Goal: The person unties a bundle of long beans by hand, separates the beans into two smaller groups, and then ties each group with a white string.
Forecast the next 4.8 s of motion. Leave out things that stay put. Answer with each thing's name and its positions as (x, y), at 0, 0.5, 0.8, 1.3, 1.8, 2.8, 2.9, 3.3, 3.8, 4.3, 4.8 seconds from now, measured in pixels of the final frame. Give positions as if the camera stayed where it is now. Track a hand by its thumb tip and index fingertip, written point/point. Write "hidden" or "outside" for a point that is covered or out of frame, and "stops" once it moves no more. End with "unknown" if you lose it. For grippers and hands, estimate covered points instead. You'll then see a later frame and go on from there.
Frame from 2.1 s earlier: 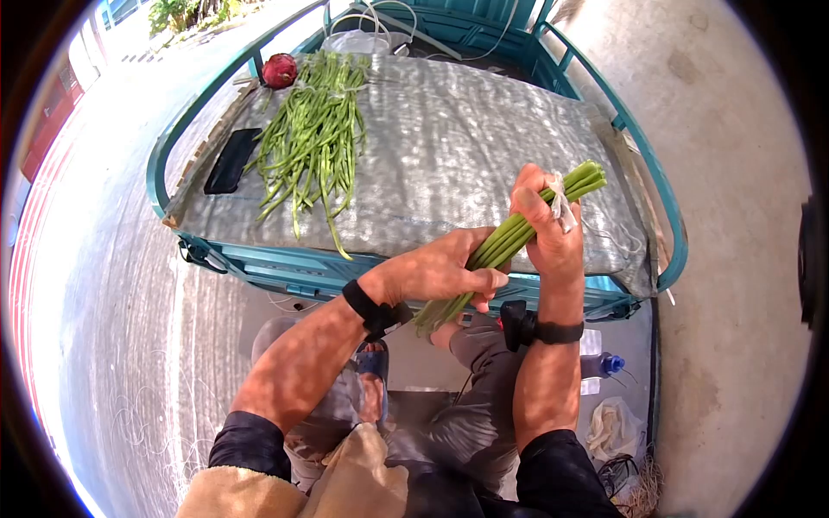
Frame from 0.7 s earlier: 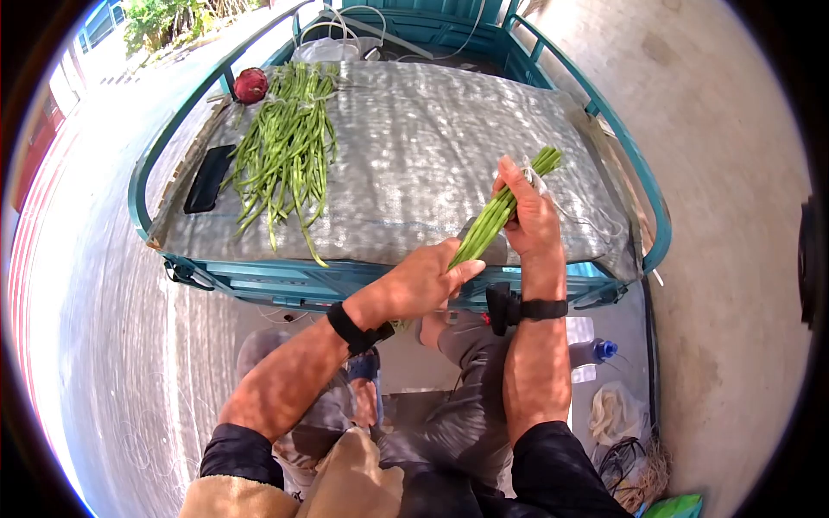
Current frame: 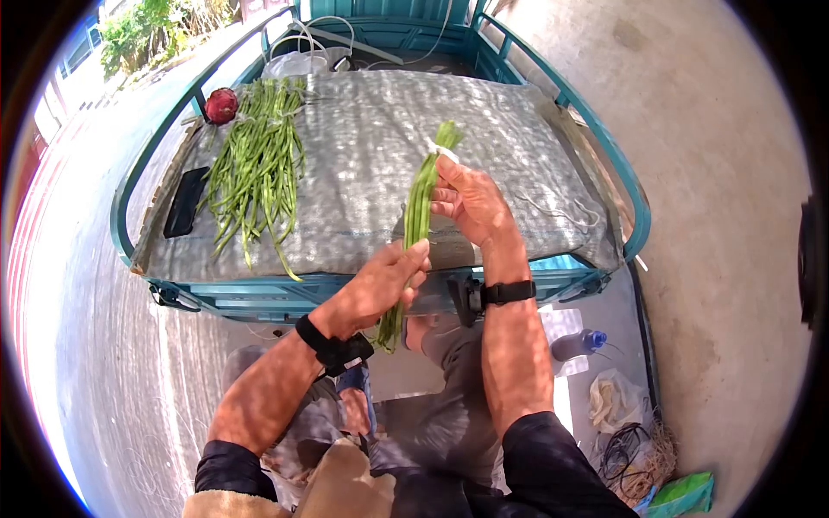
small bundle of long beans: (416, 231) (386, 237) (385, 239) (371, 235) (370, 236) (381, 239) (380, 239) (372, 275) (374, 243) (366, 238) (357, 237)
white string: (565, 212) (551, 207) (546, 205) (429, 229) (400, 231) (386, 205) (370, 207) (244, 217) (317, 229) (380, 221) (379, 231)
left hand: (427, 243)/(423, 270) (395, 220)/(400, 245) (394, 221)/(398, 245) (380, 211)/(388, 236) (378, 212)/(395, 232) (401, 233)/(396, 252) (402, 234)/(397, 253) (390, 235)/(395, 245) (383, 203)/(397, 225) (368, 184)/(389, 204) (372, 201)/(385, 224)
right hand: (444, 154)/(433, 170) (559, 210)/(559, 204) (555, 210)/(554, 209) (447, 226)/(450, 222) (425, 228)/(426, 221) (404, 176)/(413, 171) (371, 184)/(381, 179) (294, 229)/(283, 195) (406, 208)/(401, 211) (379, 194)/(354, 203) (405, 215)/(404, 222)

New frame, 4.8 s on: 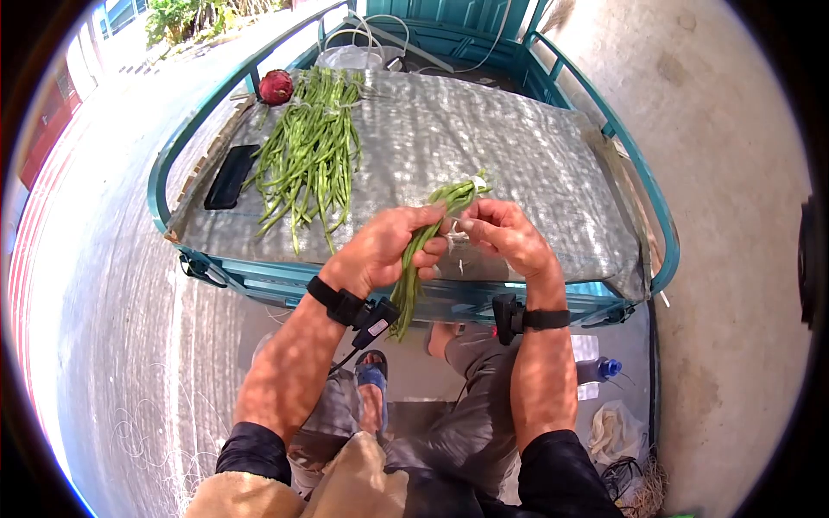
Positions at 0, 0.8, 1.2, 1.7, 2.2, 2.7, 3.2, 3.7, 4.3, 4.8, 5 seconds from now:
small bundle of long beans: (420, 238) (431, 231) (440, 245) (437, 238) (422, 234) (425, 241) (432, 241) (432, 237) (433, 244) stops
white string: (455, 236) (443, 220) (446, 214) (453, 208) (442, 202) (442, 216) (447, 220) (437, 224) (445, 229) (439, 230) (431, 223)
left hand: (440, 205)/(448, 229) (448, 231)/(435, 248) (454, 218)/(454, 241) (441, 189)/(461, 221) (425, 180)/(444, 215) (437, 197)/(443, 230) (444, 214)/(439, 214) (428, 215)/(413, 208) (437, 227)/(437, 215) (438, 224)/(433, 221) (436, 224)/(432, 223)
right hand: (466, 224)/(462, 230) (467, 225)/(466, 230) (506, 199)/(470, 193) (453, 216)/(441, 218) (446, 211)/(434, 216) (457, 222)/(457, 223) (463, 218)/(468, 220) (451, 219)/(459, 229) (448, 212)/(455, 223) (480, 181)/(471, 183) (434, 234)/(449, 231)

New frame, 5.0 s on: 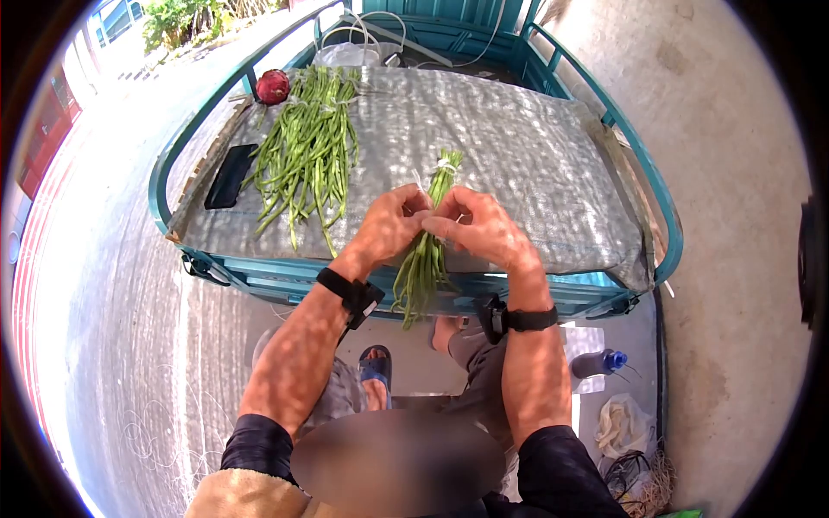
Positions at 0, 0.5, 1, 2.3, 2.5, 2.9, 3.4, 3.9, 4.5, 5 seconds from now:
right hand: (428, 225)/(444, 222) (446, 230)/(450, 225) (443, 211)/(446, 208) (443, 218)/(439, 211) (439, 220)/(440, 213) stops

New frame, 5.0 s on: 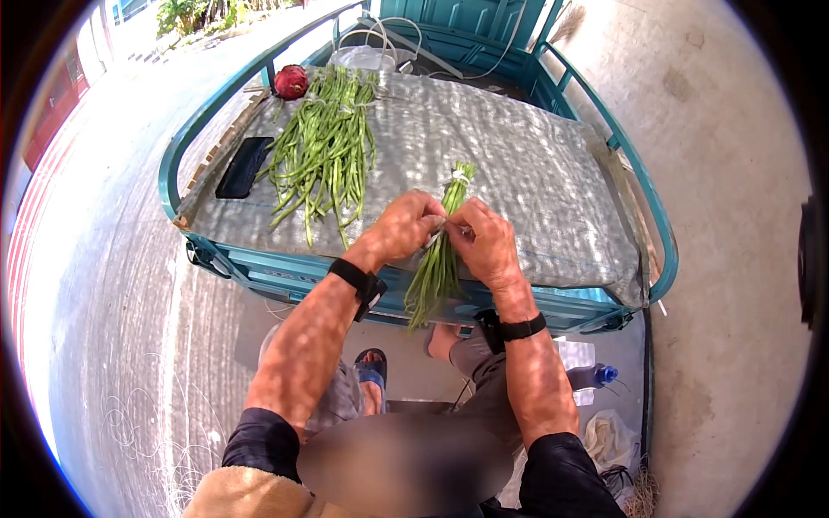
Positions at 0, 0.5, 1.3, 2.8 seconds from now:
right hand: (453, 227)/(458, 223) (461, 237)/(467, 231) (466, 243)/(469, 236) (465, 207)/(473, 220)

